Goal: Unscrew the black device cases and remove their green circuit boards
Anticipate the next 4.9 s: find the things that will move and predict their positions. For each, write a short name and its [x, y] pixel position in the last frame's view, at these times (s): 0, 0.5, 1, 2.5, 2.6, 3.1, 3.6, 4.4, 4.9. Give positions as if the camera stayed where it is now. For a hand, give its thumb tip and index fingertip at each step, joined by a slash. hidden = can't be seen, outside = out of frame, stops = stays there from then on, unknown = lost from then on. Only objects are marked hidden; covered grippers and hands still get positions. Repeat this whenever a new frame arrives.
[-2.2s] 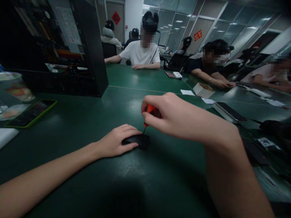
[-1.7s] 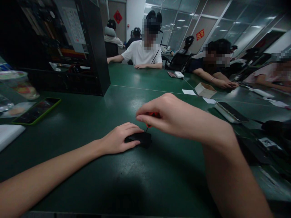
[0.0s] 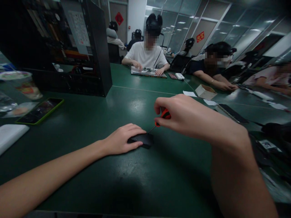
orange and black screwdriver: [159, 122] [156, 121] [159, 123] [155, 120] [155, 121] [158, 121] [156, 122] [153, 120] [147, 122]
right hand: [158, 119]/[158, 117] [156, 118]/[154, 117] [153, 118]/[156, 118] [151, 119]/[143, 119] [153, 121]/[143, 121] [155, 123]/[151, 120] [155, 123]/[146, 119] [151, 121]/[141, 113] [145, 124]/[136, 118]

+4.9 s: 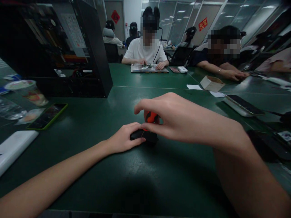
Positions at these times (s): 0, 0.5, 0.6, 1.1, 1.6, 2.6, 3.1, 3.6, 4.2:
orange and black screwdriver: [149, 121] [150, 121] [150, 122] [152, 124] [150, 124] [153, 124] [154, 123] [151, 124] [149, 130]
right hand: [147, 122]/[137, 118] [145, 121]/[140, 117] [147, 123]/[138, 119] [147, 118]/[146, 111] [143, 128]/[139, 122] [148, 123]/[142, 121] [145, 124]/[147, 125] [148, 125]/[143, 124] [149, 132]/[145, 135]

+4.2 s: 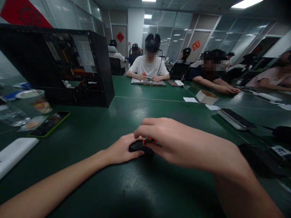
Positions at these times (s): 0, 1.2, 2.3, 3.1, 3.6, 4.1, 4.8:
orange and black screwdriver: [146, 141] [148, 138] [148, 139] [169, 145] [164, 143] [163, 147] [164, 144]
black case base with green circuit board: [145, 151] [145, 151] [143, 154] stops
right hand: [147, 143]/[143, 146] [145, 139]/[142, 140] [151, 141]/[153, 143] [168, 148]/[170, 150] [163, 146]/[164, 149] [162, 149]/[164, 153] [162, 149]/[163, 150]

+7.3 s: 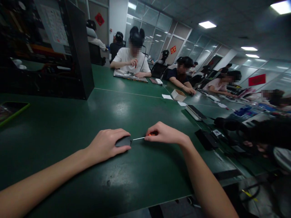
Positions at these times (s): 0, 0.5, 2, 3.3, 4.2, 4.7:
orange and black screwdriver: [148, 136] [149, 132] [141, 134] [131, 135] [140, 128] [145, 132]
black case base with green circuit board: [125, 145] [121, 141] [125, 138] [123, 137] [119, 137] [117, 140]
flat black case lid: [123, 142] [120, 137] [121, 131] [122, 130] [113, 121] [114, 128]
left hand: [129, 147]/[130, 137] [126, 142]/[127, 132] [125, 136]/[125, 126] [126, 134]/[125, 127] [115, 116]/[116, 122] [114, 124]/[113, 124]
right hand: [145, 140]/[147, 140] [141, 136]/[144, 137] [135, 137]/[135, 136] [132, 143]/[128, 139] [137, 131]/[134, 126] [122, 149]/[121, 132]

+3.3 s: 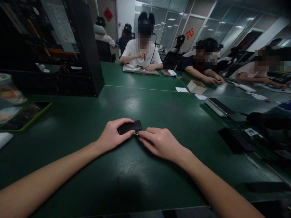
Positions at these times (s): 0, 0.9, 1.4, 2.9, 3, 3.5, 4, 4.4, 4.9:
orange and black screwdriver: [138, 134] [147, 124] [150, 131] stops
black case base with green circuit board: [132, 133] [128, 134] [126, 137] [215, 117] stops
flat black case lid: [130, 127] [121, 117] [124, 124] [131, 125] [133, 127] [144, 125] [141, 131] [142, 132] [148, 118]
left hand: [134, 131]/[134, 123] [123, 112]/[125, 118] [123, 120]/[123, 120] [129, 126]/[129, 125] [130, 127]/[130, 126] [133, 128]/[133, 129] [132, 126]/[133, 127] stops
right hand: [141, 140]/[137, 136] [147, 128]/[143, 122] [131, 146]/[130, 128] [172, 110]/[172, 105] [151, 121]/[150, 114] [151, 124]/[148, 124] [143, 132]/[142, 128] [143, 129]/[135, 129] [152, 124]/[148, 118]

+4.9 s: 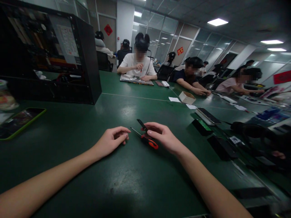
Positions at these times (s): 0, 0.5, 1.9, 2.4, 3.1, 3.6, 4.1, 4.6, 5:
flat black case lid: [143, 126] [206, 121] [200, 122] [198, 122] [202, 124] stops
closed black device case: [222, 148] hidden hidden hidden [216, 146] [206, 144] [157, 129] [138, 142] [133, 147]
left hand: [129, 136]/[131, 134] [129, 137]/[131, 139] [130, 140]/[131, 142] [130, 140]/[132, 142] [130, 140]/[132, 142] [130, 141]/[132, 142] [130, 141]/[132, 141] [131, 143]/[134, 133] [131, 140]/[134, 133]
right hand: [147, 132]/[143, 126] [205, 122]/[207, 120] [204, 123]/[200, 119] [202, 124]/[197, 118] [210, 131]/[214, 132] [196, 135]/[202, 134] [158, 133]/[155, 125] [138, 151]/[135, 139] [138, 155]/[136, 144]

